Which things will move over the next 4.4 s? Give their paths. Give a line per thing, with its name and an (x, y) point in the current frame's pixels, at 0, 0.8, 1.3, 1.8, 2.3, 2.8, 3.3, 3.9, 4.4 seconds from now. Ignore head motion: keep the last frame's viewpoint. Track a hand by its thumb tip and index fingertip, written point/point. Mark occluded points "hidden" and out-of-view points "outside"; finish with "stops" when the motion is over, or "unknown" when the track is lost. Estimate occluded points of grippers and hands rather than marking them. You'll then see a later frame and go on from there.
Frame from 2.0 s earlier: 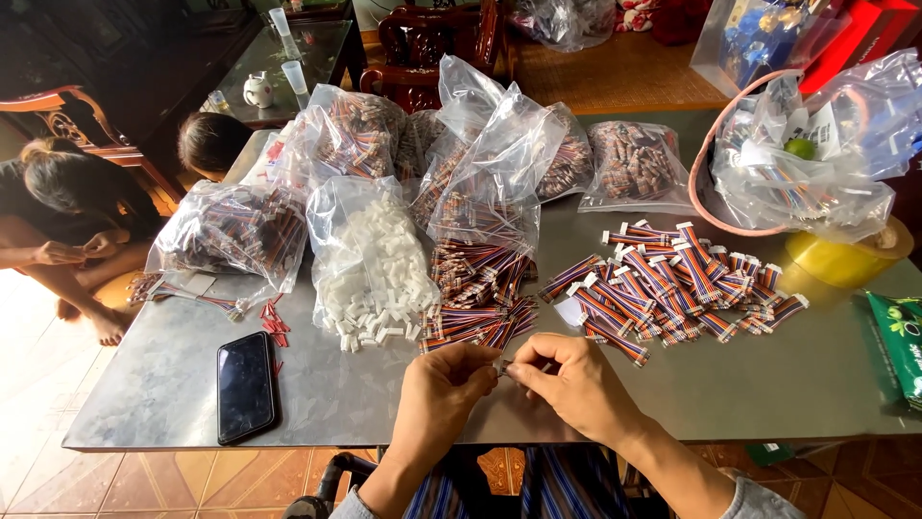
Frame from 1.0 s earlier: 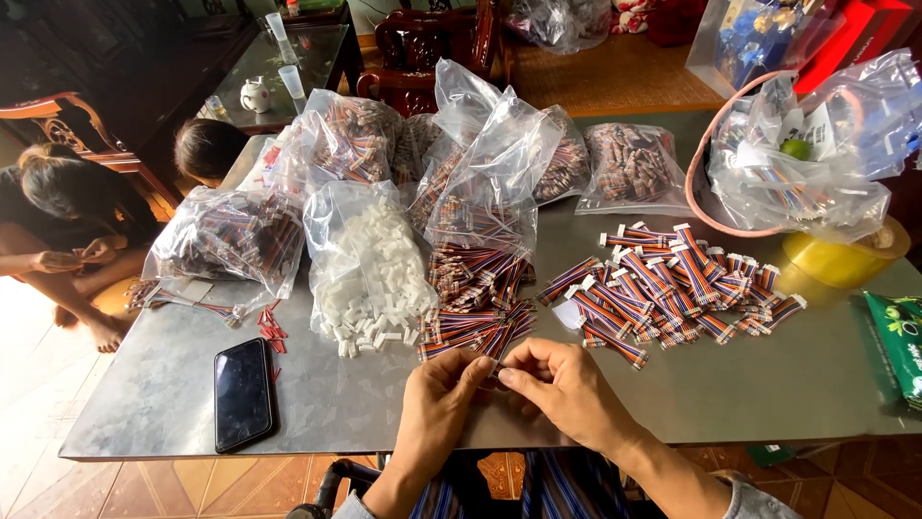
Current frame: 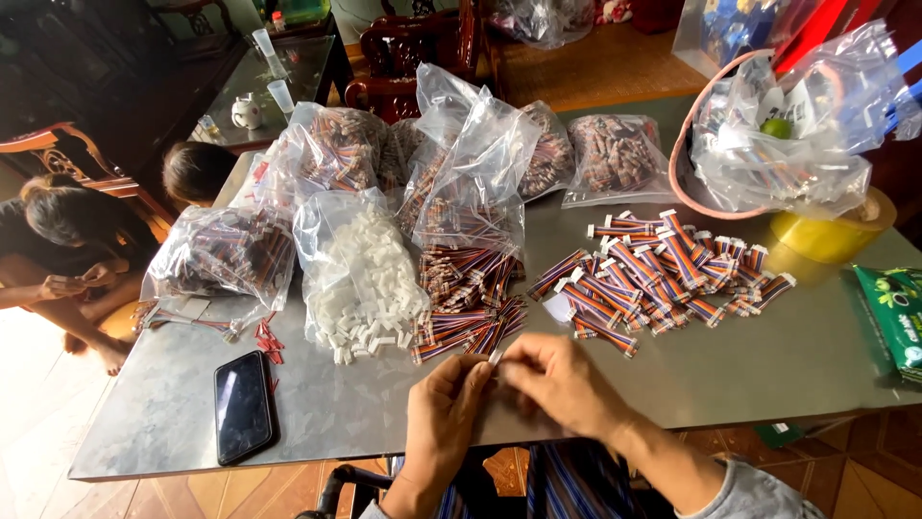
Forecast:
striped ribbon cable: hidden (480, 338) (483, 322) (499, 335) (509, 356) (504, 393) (517, 402) (521, 352) (518, 348)
left hand: (487, 368)/(497, 370) (471, 370)/(469, 350) (457, 340)/(468, 333) (498, 364)/(504, 370) (511, 386)/(507, 392) (494, 359)/(493, 360) (508, 366)/(499, 374) (382, 348)/(388, 334) (395, 330)/(392, 333)
right hand: (502, 372)/(501, 381) (511, 359)/(514, 348) (508, 363)/(512, 353) (491, 364)/(487, 361) (501, 357)/(498, 355) (482, 373)/(486, 385) (498, 380)/(512, 396) (508, 346)/(509, 362) (507, 349)/(514, 364)

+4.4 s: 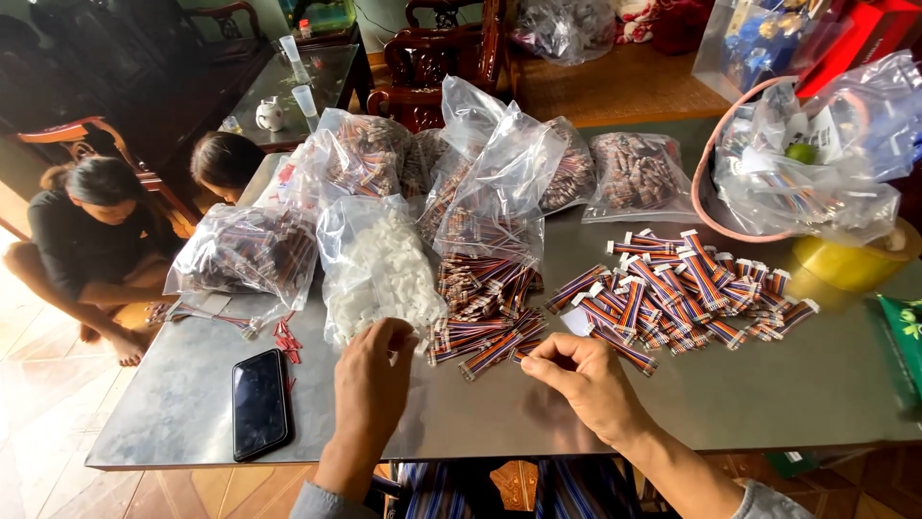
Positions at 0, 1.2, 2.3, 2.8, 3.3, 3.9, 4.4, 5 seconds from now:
striped ribbon cable: (536, 362) (530, 377) stops
left hand: (413, 338)/(409, 340) (506, 367)/(514, 361) (506, 380)/(513, 368) stops
right hand: (525, 363)/(531, 378) (527, 374)/(540, 397) (523, 380)/(529, 394) (522, 376)/(533, 392) (522, 368)/(534, 389) (519, 388)/(533, 398) (518, 387)/(532, 394) (521, 376)/(526, 389)

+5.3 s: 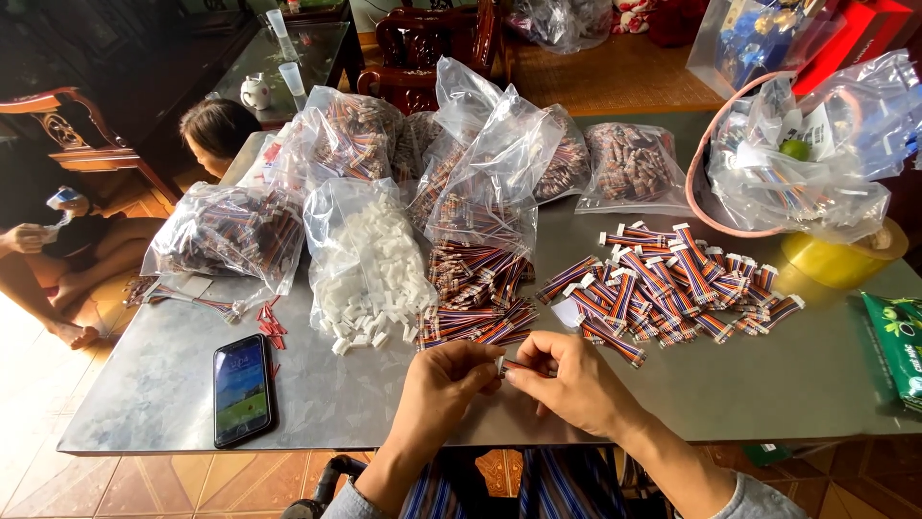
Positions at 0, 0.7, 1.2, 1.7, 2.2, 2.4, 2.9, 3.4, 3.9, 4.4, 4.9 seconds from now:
striped ribbon cable: (519, 368) (519, 368) (512, 365) (511, 367) (548, 354) (563, 349) (556, 346) (573, 338) (592, 328) hidden hidden
small white plastic connector: (500, 366) (500, 364) (501, 361) (517, 351) (534, 341) (541, 337) (533, 336) (547, 322) (563, 308) hidden hidden
striped ribbon cable: hidden hidden hidden hidden hidden hidden (467, 314) (499, 347) (501, 333) (518, 353) (510, 392)
left hand: (495, 367)/(502, 356) (494, 364)/(503, 356) (498, 355)/(500, 378) (491, 353)/(488, 380) (492, 364)/(486, 389) (489, 368)/(471, 341) (453, 349)/(451, 330) (499, 356)/(495, 377) (495, 365)/(489, 361) (512, 381)/(490, 370) (512, 364)/(505, 368)
right hand: (508, 373)/(524, 384) (507, 376)/(517, 386) (505, 368)/(511, 381) (500, 374)/(507, 384) (502, 381)/(511, 397) (542, 346)/(551, 363) (538, 347)/(546, 364) (511, 372)/(515, 377) (556, 326)/(561, 313) (508, 368)/(510, 371) (497, 373)/(506, 391)

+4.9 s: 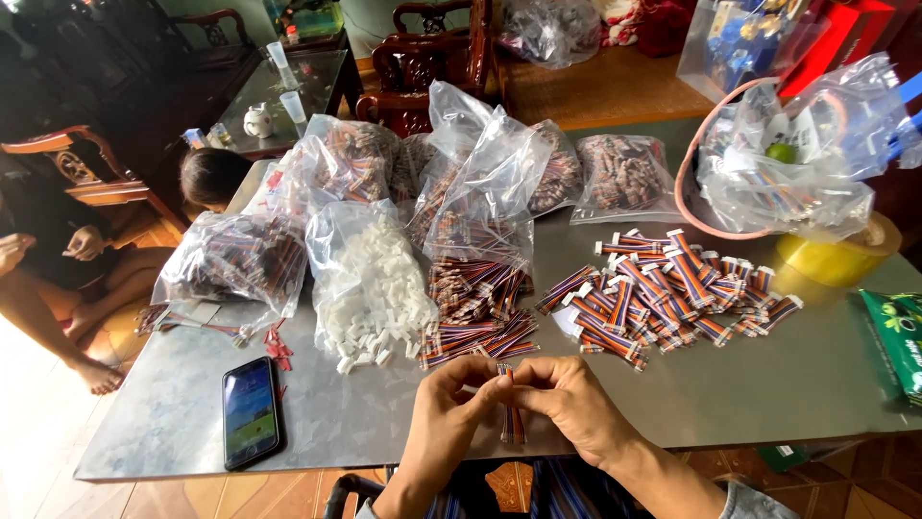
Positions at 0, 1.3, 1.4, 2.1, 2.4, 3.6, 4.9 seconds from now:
striped ribbon cable: (510, 405) (523, 374) (520, 375) (508, 370) (510, 371) (519, 381) (512, 380)
small white plastic connector: hidden hidden hidden (487, 367) (491, 367) (503, 379) (493, 376)
left hand: (510, 377)/(504, 382) (385, 361)/(378, 365) (380, 364)/(380, 366) (478, 366)/(486, 356) (482, 363)/(489, 353) (496, 385)/(503, 366) (486, 367)/(497, 376)
right hand: (496, 388)/(507, 404) (512, 372)/(513, 383) (509, 372)/(515, 387) (509, 376)/(505, 383) (506, 377)/(506, 387) (516, 383)/(525, 400) (504, 387)/(507, 397)

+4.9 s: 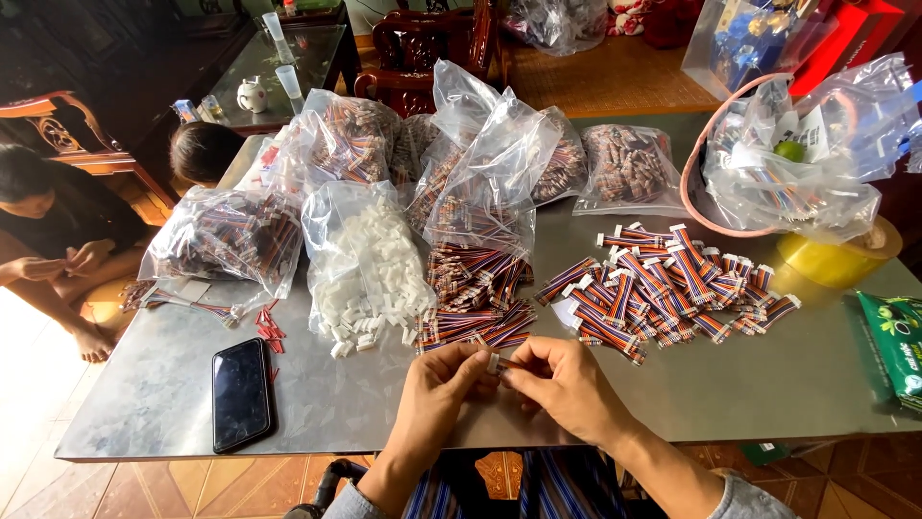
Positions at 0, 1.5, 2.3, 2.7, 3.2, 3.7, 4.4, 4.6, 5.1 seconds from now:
striped ribbon cable: (514, 368) (562, 342) (570, 318) stops
small white plastic connector: (494, 363) hidden (559, 295) stops
striped ribbon cable: hidden hidden (504, 334) (516, 363) (504, 394) (511, 404) (530, 361) (526, 363) (523, 366)
left hand: (487, 354)/(497, 363) (494, 354)/(491, 336) (499, 370)/(486, 345) (510, 397)/(500, 335) (500, 364)/(499, 372) (506, 372)/(504, 373) (416, 337)/(409, 327) (392, 342)/(407, 331) (417, 335)/(412, 338)
right hand: (504, 375)/(507, 385) (537, 345)/(558, 352) (495, 369)/(494, 373) (507, 362)/(511, 364) (489, 375)/(498, 396) (494, 382)/(504, 399) (517, 352)/(513, 365) (513, 357)/(513, 372) (510, 359)/(511, 375)

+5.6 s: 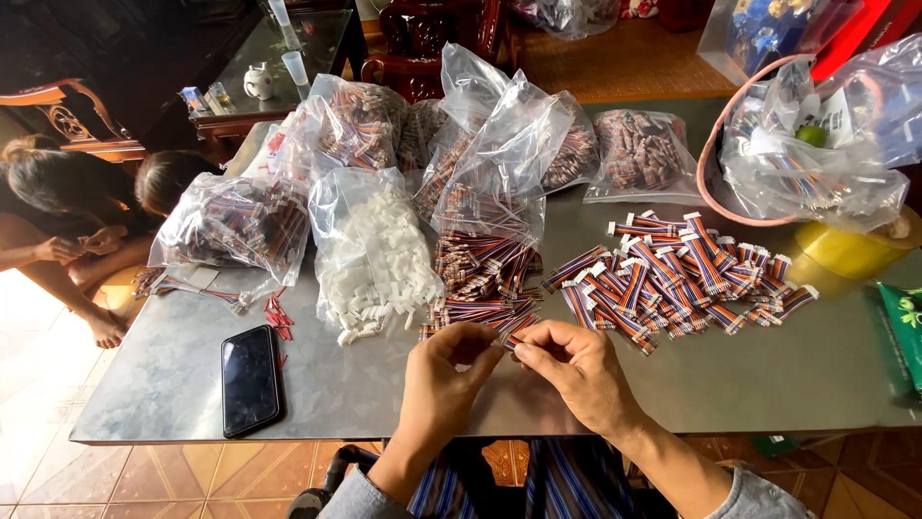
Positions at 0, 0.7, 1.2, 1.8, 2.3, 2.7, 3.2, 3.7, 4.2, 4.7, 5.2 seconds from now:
left hand: (503, 348)/(500, 343) (492, 340)/(499, 333) (495, 341)/(502, 335) (504, 361)/(510, 340) (501, 360)/(510, 346) (498, 363)/(508, 346) (495, 366)/(511, 351) (499, 364)/(512, 349) (500, 349)/(499, 369) stops
right hand: (518, 349)/(514, 360) (515, 357)/(514, 366) (518, 353)/(519, 371) (522, 357)/(529, 378) (520, 356)/(524, 373) (518, 366)/(527, 378) (513, 369)/(515, 373) (514, 364)/(516, 374) (507, 362)/(508, 373) (505, 367)/(508, 375) (500, 362)/(511, 380)

